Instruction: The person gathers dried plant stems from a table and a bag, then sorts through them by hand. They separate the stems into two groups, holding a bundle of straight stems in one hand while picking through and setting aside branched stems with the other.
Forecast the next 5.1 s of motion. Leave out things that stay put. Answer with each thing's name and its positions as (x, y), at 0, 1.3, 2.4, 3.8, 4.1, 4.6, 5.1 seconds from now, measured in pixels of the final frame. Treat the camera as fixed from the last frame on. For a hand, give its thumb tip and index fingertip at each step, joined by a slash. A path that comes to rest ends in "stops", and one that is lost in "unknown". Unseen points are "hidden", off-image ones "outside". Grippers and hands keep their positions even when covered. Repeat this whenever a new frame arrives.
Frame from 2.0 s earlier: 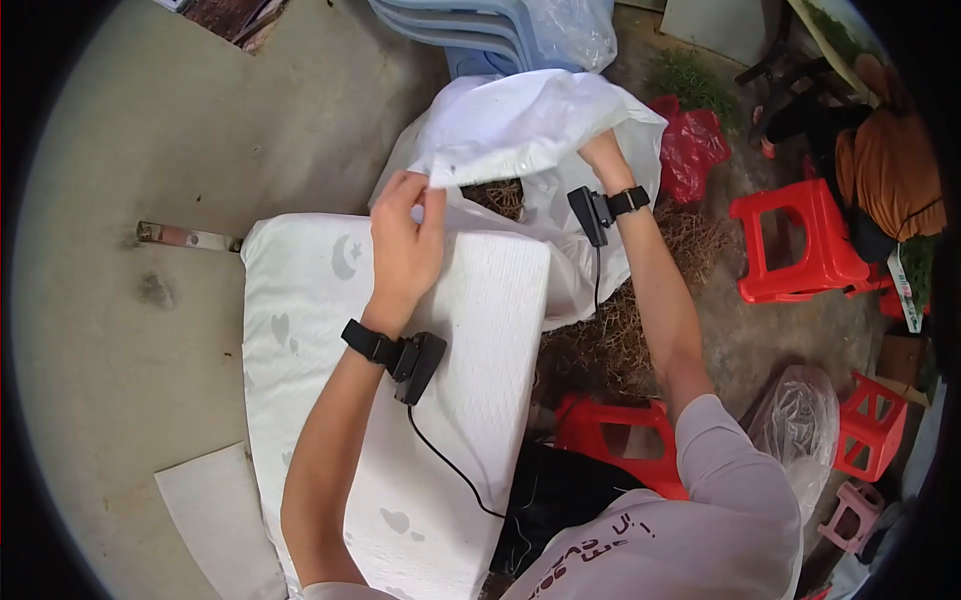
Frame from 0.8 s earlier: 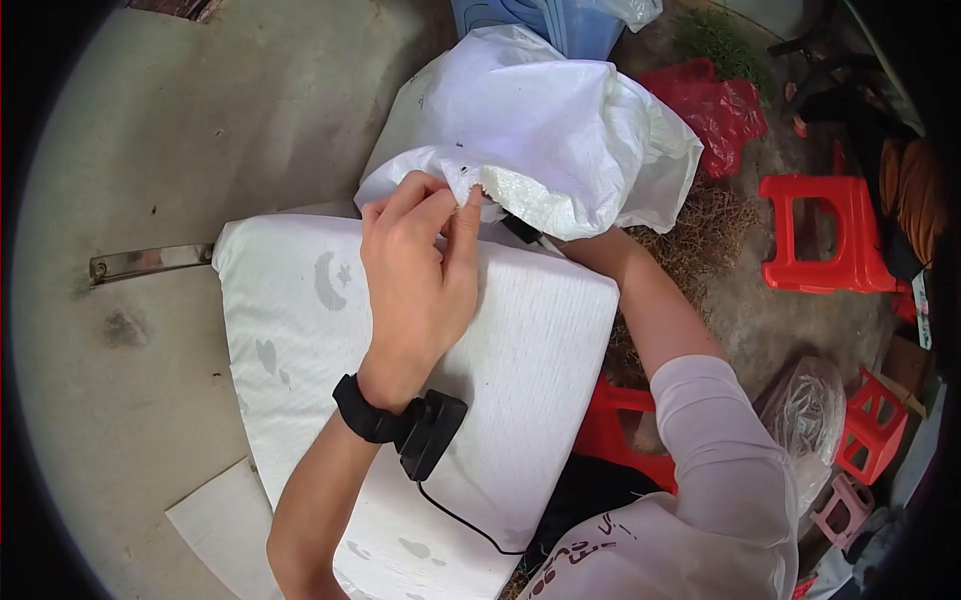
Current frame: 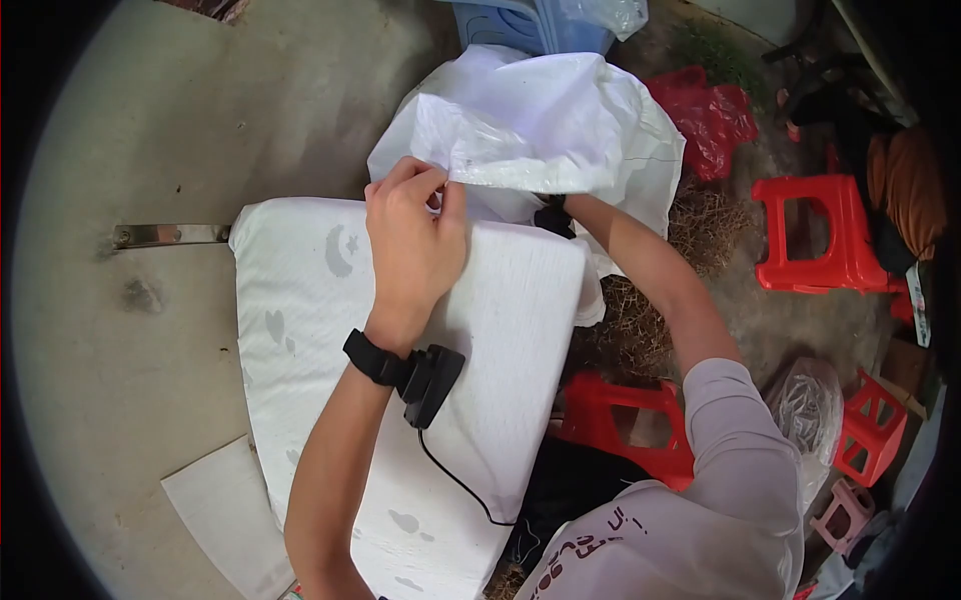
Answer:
white woven sack: (529, 132) outside stops
large tangle of dried stems: hidden (186, 556) outside stops
left hand: (456, 186)/(453, 195) (220, 557)/(225, 549) (291, 599)/outside outside outside outside outside
right hand: (509, 188)/(514, 173) (110, 508)/(88, 457) (238, 525)/(202, 486) outside outside outside outside

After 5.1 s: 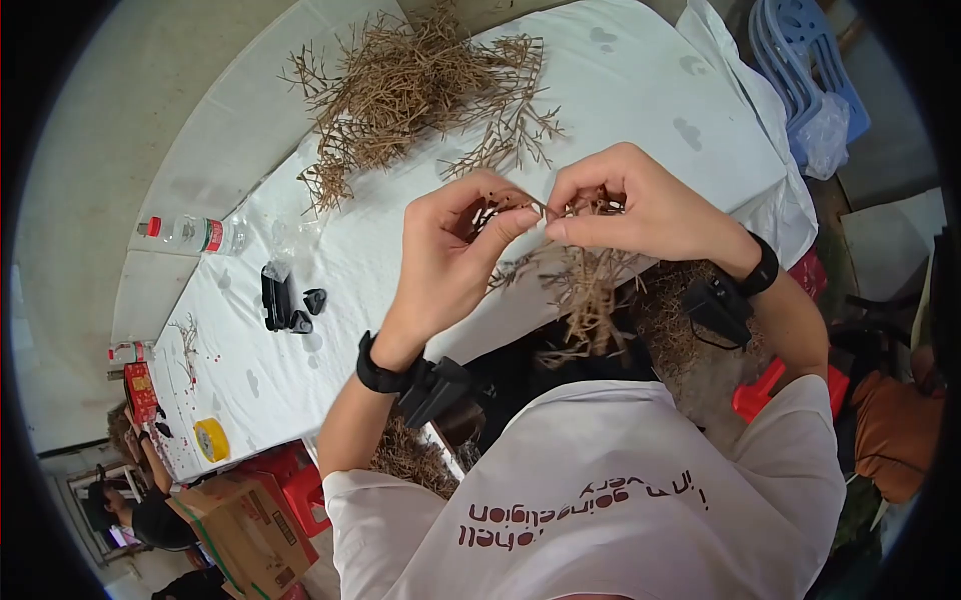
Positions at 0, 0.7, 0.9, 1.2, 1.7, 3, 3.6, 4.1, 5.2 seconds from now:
branched dried stem: (578, 267) (593, 291) (600, 304) (593, 275) (572, 285) (579, 263) (603, 257) (607, 240) (599, 274)
bundle of straight stems: hidden (501, 270) (490, 300) hidden hidden (465, 226) (524, 169) (494, 185) (516, 247)
left hand: (527, 205)/(522, 198) (527, 300)/(485, 303) (504, 311)/(463, 315) (457, 298)/(417, 303) (532, 278)/(517, 256) (501, 249)/(470, 247) (554, 231)/(570, 186) (538, 202)/(516, 212) (535, 258)/(523, 262)
right hand: (555, 231)/(552, 228) (551, 281)/(564, 273) (562, 295)/(583, 289) (549, 243)/(571, 257) (532, 227)/(541, 253) (581, 195)/(585, 206) (642, 198)/(633, 201) (572, 221)/(608, 196) (576, 258)/(572, 259)

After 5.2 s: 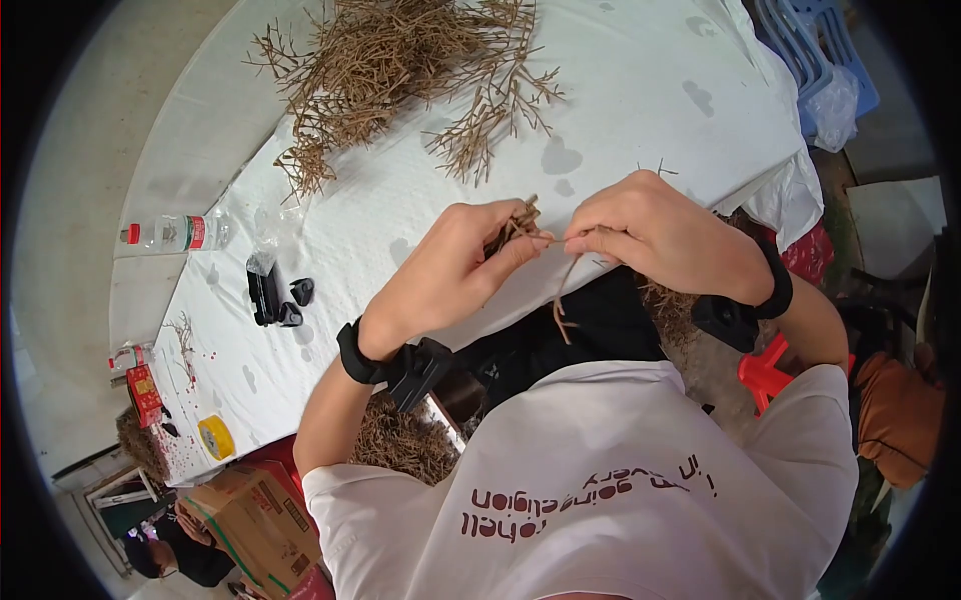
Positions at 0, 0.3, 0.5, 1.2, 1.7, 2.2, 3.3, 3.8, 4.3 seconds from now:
branched dried stem: (608, 258) (649, 232) (656, 210) (637, 235) (652, 211) (628, 217) (612, 316) (724, 186) (632, 211)
bundle of straight stems: (514, 228) (443, 252) (414, 241) (497, 139) (515, 168) (495, 181) (494, 290) (362, 273) (422, 216)
left hand: (535, 240)/(521, 244) (462, 261)/(445, 265) (447, 257)/(423, 274) (592, 186)/(543, 169) (566, 216)/(536, 200) (569, 212)/(512, 211) (537, 319)/(483, 316) (425, 298)/(389, 299) (504, 240)/(456, 237)
right hand: (582, 240)/(577, 240) (628, 222)/(624, 228) (620, 180)/(605, 188) (588, 193)/(579, 201) (619, 182)/(590, 171) (625, 206)/(578, 202) (611, 324)/(617, 321) (702, 184)/(713, 196) (593, 88)/(606, 141)

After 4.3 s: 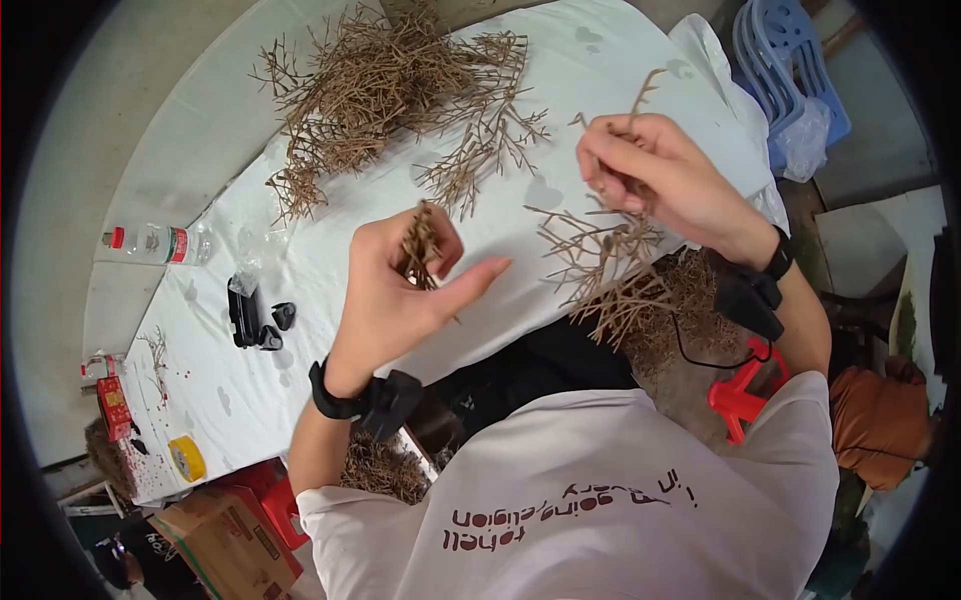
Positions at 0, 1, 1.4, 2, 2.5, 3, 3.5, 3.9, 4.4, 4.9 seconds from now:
branched dried stem: (616, 247) (604, 238) (613, 254) (629, 248) (603, 277) (583, 250) (582, 272) (578, 277) (543, 278) (562, 296)
bundle of straight stems: (420, 247) (536, 274) (485, 224) (613, 359) (560, 277) (497, 275) (429, 259) (550, 273) (523, 274) (492, 312)
left hand: (497, 273)/(451, 269) (549, 300)/(519, 281) (548, 261)/(488, 252) (611, 300)/(566, 305) (533, 268)/(532, 259) (533, 248)/(498, 270) (502, 253)/(461, 242) (524, 289)/(520, 269) (497, 273)/(495, 265) (481, 305)/(475, 294)
right hand: (587, 135)/(594, 184) (621, 195)/(624, 215) (629, 240)/(654, 210) (615, 235)/(599, 170) (584, 242)/(556, 186) (584, 240)/(619, 188) (583, 260)/(584, 204) (575, 253)/(577, 198) (546, 252)/(561, 219) (546, 292)/(584, 256)

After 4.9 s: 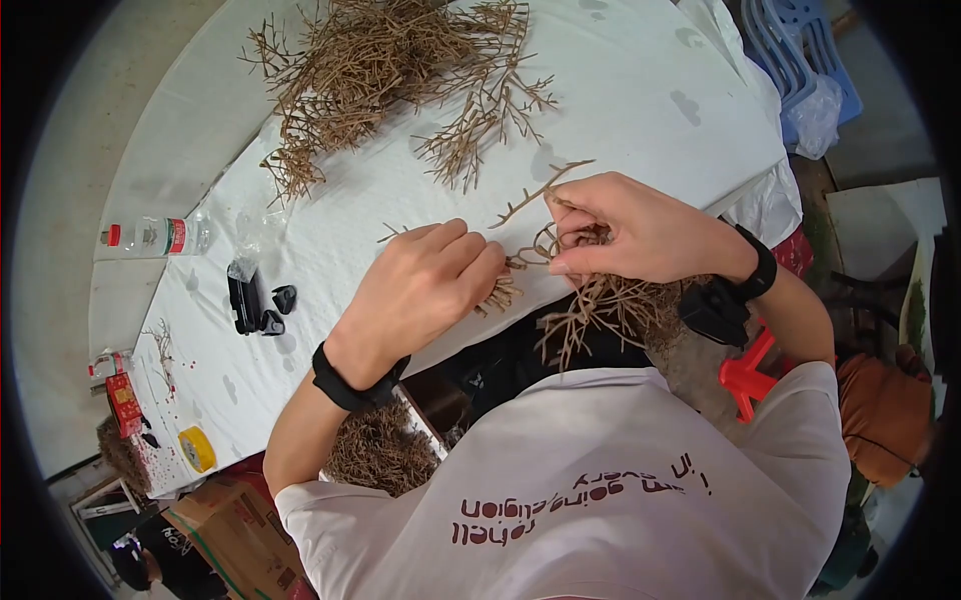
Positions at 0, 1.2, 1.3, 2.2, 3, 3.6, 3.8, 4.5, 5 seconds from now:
branched dried stem: (574, 270) (612, 205) (614, 198) (593, 239) (611, 276) (591, 190) (591, 189) (586, 207) (595, 206)
bundle of straight stems: (499, 288) (520, 205) (536, 206) (493, 205) (496, 288) (441, 248) (481, 272) (536, 246) (510, 237)
left hand: (486, 281)/(480, 269) (563, 252)/(560, 198) (584, 253)/(577, 204) (551, 219)/(529, 223) (513, 302)/(509, 292) (505, 264)/(464, 254) (538, 273)/(498, 265) (558, 244)/(547, 217) (547, 242)/(535, 228)
right hand: (556, 266)/(597, 227) (561, 161)/(578, 156) (563, 147)/(572, 147) (591, 264)/(592, 242) (598, 265)/(602, 252) (578, 171)/(576, 178) (570, 165)/(571, 179) (552, 188)/(558, 201) (560, 185)/(569, 197)

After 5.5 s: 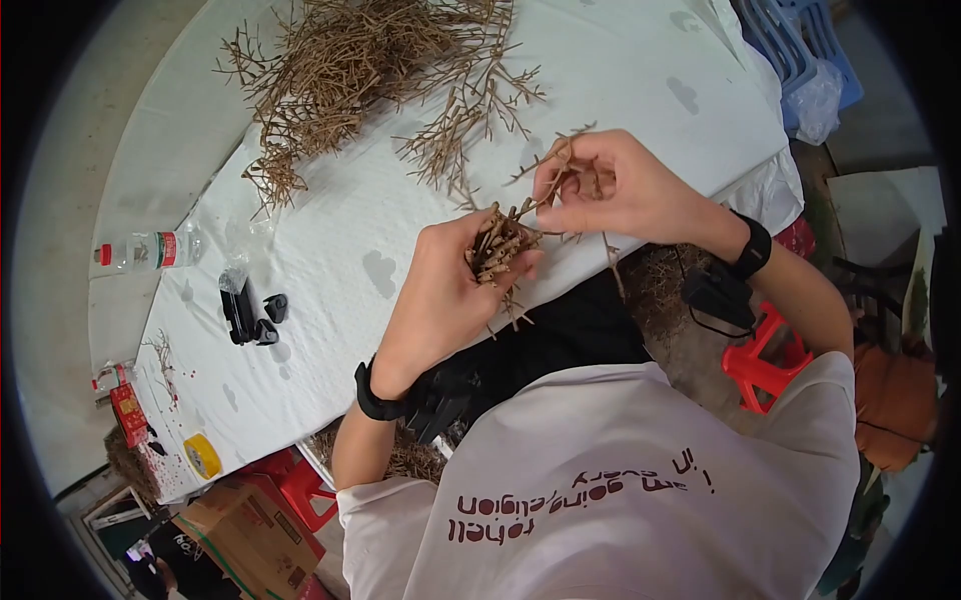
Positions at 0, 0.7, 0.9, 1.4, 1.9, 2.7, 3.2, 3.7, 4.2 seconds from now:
branched dried stem: (568, 183) (572, 258) (579, 235) (583, 192) (574, 227) (589, 186) (611, 219) (642, 209) (683, 150)
bundle of straight stems: (497, 247) (513, 282) (451, 317) (339, 274) (371, 227) (483, 221) (500, 260) (456, 321) (445, 292)
left hand: (527, 253)/(506, 245) (487, 303)/(489, 283) (438, 322)/(440, 307) (380, 277)/(372, 269) (435, 247)/(395, 240) (540, 226)/(513, 232) (525, 274)/(516, 269) (436, 326)/(463, 310) (457, 304)/(458, 297)
right hand: (545, 210)/(539, 199) (565, 262)/(568, 257) (623, 222)/(626, 220) (600, 208)/(599, 201) (583, 220)/(587, 200) (565, 203)/(572, 182) (573, 254)/(593, 251) (623, 214)/(643, 211) (694, 69)/(625, 83)

